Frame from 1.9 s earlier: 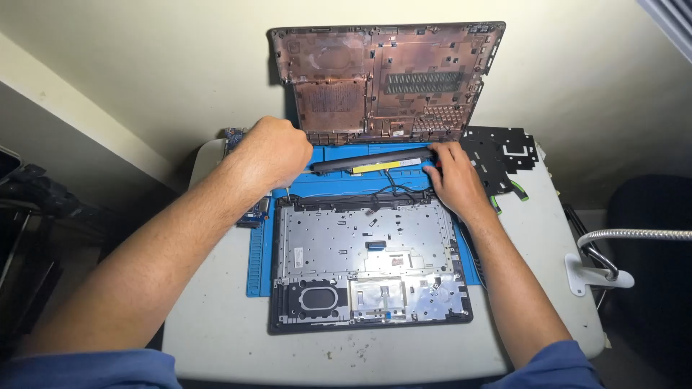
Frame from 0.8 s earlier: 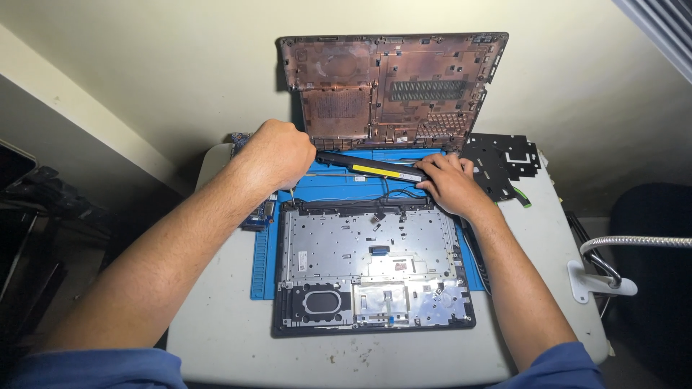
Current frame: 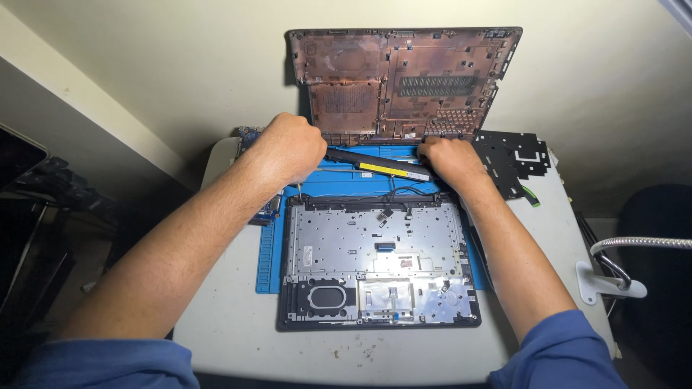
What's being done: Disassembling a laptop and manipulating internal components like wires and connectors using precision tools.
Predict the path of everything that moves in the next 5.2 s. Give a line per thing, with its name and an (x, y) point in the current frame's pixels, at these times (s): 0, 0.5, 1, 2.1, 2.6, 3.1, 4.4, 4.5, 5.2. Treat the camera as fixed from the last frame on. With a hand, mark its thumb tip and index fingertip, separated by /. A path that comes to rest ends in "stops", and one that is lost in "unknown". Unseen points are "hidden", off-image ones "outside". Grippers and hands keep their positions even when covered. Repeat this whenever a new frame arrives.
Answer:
long black laptop battery with yellow label: (378, 165) (378, 165) (381, 166) (385, 154) stops
metal tweezers: hidden (422, 152) (421, 159) (449, 150) (472, 223) hidden (327, 208) (320, 204) (318, 208)
white and black toothbrush: hidden (479, 248) (479, 248) (479, 248) (479, 248) (453, 192) (391, 184) stops
right hand: (434, 152)/(421, 155) (450, 149)/(441, 142) (423, 185)/(427, 160) (445, 163)/(454, 162) (476, 243)/(483, 237) (452, 197)/(450, 181) (352, 216)/(345, 214) (349, 213)/(339, 209) (342, 216)/(328, 212)

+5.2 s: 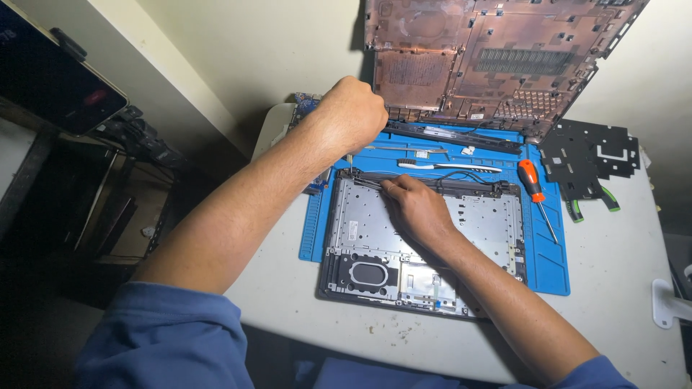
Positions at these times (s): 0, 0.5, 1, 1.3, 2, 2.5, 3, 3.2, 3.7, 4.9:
thin precision screwdriver with yellowish band: (349, 160) (349, 158) (348, 160) (350, 159) (350, 162) (338, 148) (321, 181) (323, 187) (328, 193) (311, 169)
metal tweezers: (371, 183) (371, 180) (370, 181) (370, 180) (370, 182) (371, 181) (536, 218) (576, 240) (563, 250) (461, 227)
left hand: (360, 127)/(355, 128) (348, 127)/(347, 129) (346, 133)/(344, 130) (341, 121)/(342, 134) (346, 128)/(345, 136) (308, 113)/(319, 132) (321, 186)/(319, 179) (322, 190)/(317, 183) (324, 195)/(319, 192) (303, 166)/(299, 167)
right hand: (395, 193)/(380, 188) (394, 192)/(382, 187) (387, 190)/(382, 184) (382, 188)/(383, 182) (381, 189)/(382, 183) (384, 188)/(383, 181) (545, 230)/(543, 222) (588, 255)/(585, 248) (574, 262)/(572, 258) (472, 236)/(473, 227)

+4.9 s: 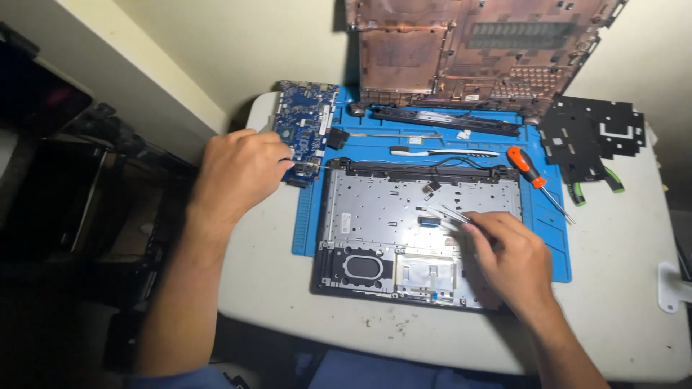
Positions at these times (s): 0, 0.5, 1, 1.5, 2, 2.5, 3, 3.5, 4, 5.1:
thin precision screwdriver with yellowish band: (296, 163) (307, 160) (324, 156) stops
metal tweezers: (456, 216) (423, 205) (414, 208) (414, 209) (417, 211) (423, 211) (422, 211) (416, 210) (362, 182) (352, 175)
left hand: (287, 160)/(283, 161) (294, 152)/(283, 158) (319, 120)/(309, 135) (320, 116)/(318, 125) (324, 118)/(319, 126) (320, 119)/(313, 126) (316, 119)/(309, 127) (315, 130)/(311, 128) (319, 117)/(316, 120) (321, 125)/(319, 126)
right hand: (468, 225)/(468, 216) (436, 211)/(434, 204) (431, 211)/(430, 205) (431, 214)/(429, 208) (430, 217)/(430, 211) (434, 219)/(434, 211) (432, 219)/(433, 211) (428, 216)/(429, 209) (372, 189)/(372, 182) (363, 184)/(363, 178)

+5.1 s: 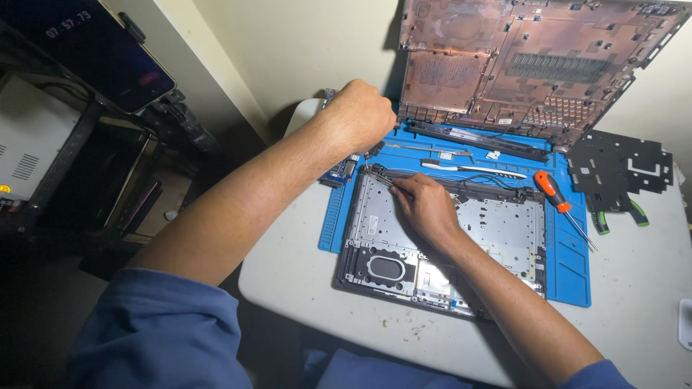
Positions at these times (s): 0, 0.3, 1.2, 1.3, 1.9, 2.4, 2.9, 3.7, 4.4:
thin precision screwdriver with yellowish band: (367, 157) (367, 158) (364, 157) (366, 157) (367, 157) (365, 138) (350, 185) (367, 188) (501, 171)
metal tweezers: (385, 180) (385, 181) (386, 182) (385, 182) (385, 182) (403, 178) (599, 262) (599, 266) (579, 225)
left hand: (364, 130)/(362, 131) (370, 132)/(369, 131) (364, 128)/(365, 128) (368, 127)/(368, 127) (371, 121)/(365, 129) (363, 134)/(340, 131) (342, 187)/(340, 183) (363, 187)/(354, 185) (482, 156)/(482, 165)
right hand: (395, 190)/(394, 185) (395, 189)/(394, 185) (396, 189)/(394, 184) (396, 189)/(394, 185) (395, 187)/(394, 184) (411, 182)/(408, 177) (600, 269)/(603, 259) (601, 271)/(603, 262) (577, 228)/(583, 221)

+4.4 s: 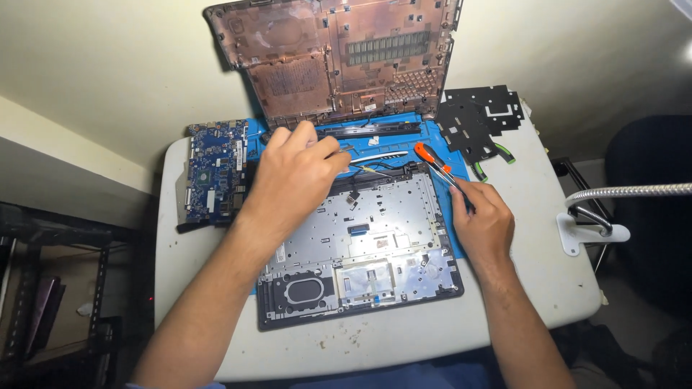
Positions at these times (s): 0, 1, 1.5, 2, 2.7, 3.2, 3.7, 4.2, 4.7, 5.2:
thin precision screwdriver with yellowish band: (359, 166) (400, 156) (399, 156) (400, 155) (417, 160) stops
metal tweezers: (454, 186) (450, 183) (451, 183) (449, 182) (442, 185) (442, 185) (439, 190) stops
left hand: (337, 158)/(340, 166) (389, 142)/(387, 145) (387, 141)/(386, 144) (390, 140)/(389, 144) (428, 124)/(423, 136) (433, 120)/(425, 130) (420, 119)/(418, 123) (430, 122)/(422, 129) (440, 120)/(430, 131) (443, 118)/(432, 128)
right hand: (453, 190)/(456, 181) (455, 190)/(458, 183) (455, 190)/(458, 183) (455, 191)/(457, 184) (448, 191)/(450, 185) (451, 191)/(453, 185) (443, 197)/(446, 191) (440, 200)/(442, 193) stops

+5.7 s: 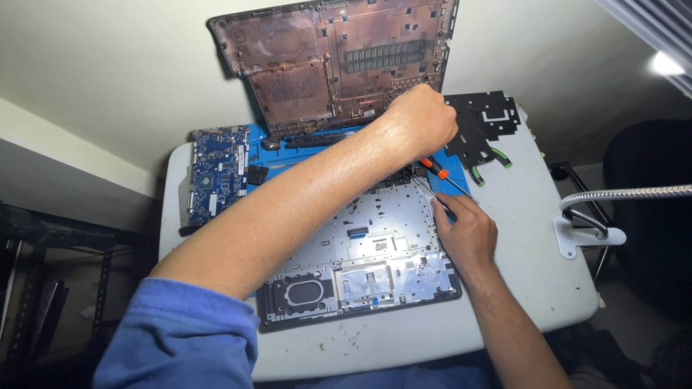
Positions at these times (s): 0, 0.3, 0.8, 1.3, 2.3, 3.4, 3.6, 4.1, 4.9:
thin precision screwdriver with yellowish band: (413, 168) (412, 168) (412, 168) (412, 168) (385, 175) (405, 160) (414, 161) (417, 161) (420, 166)
metal tweezers: (434, 198) (434, 198) (433, 197) (433, 197) (483, 223) (448, 191) (444, 194) stops
left hand: (431, 127)/(424, 133) (435, 126)/(425, 134) (436, 126)/(426, 135) (427, 123)/(421, 134) (374, 164)/(363, 165) (399, 137)/(399, 142) (404, 136)/(403, 142) (405, 134)/(405, 139) (436, 119)/(431, 141)
right hand: (435, 202)/(437, 196) (435, 202)/(438, 197) (434, 202)/(436, 197) (436, 201)/(437, 197) (486, 226)/(485, 222) (453, 199)/(455, 192) (450, 201)/(452, 196) stops

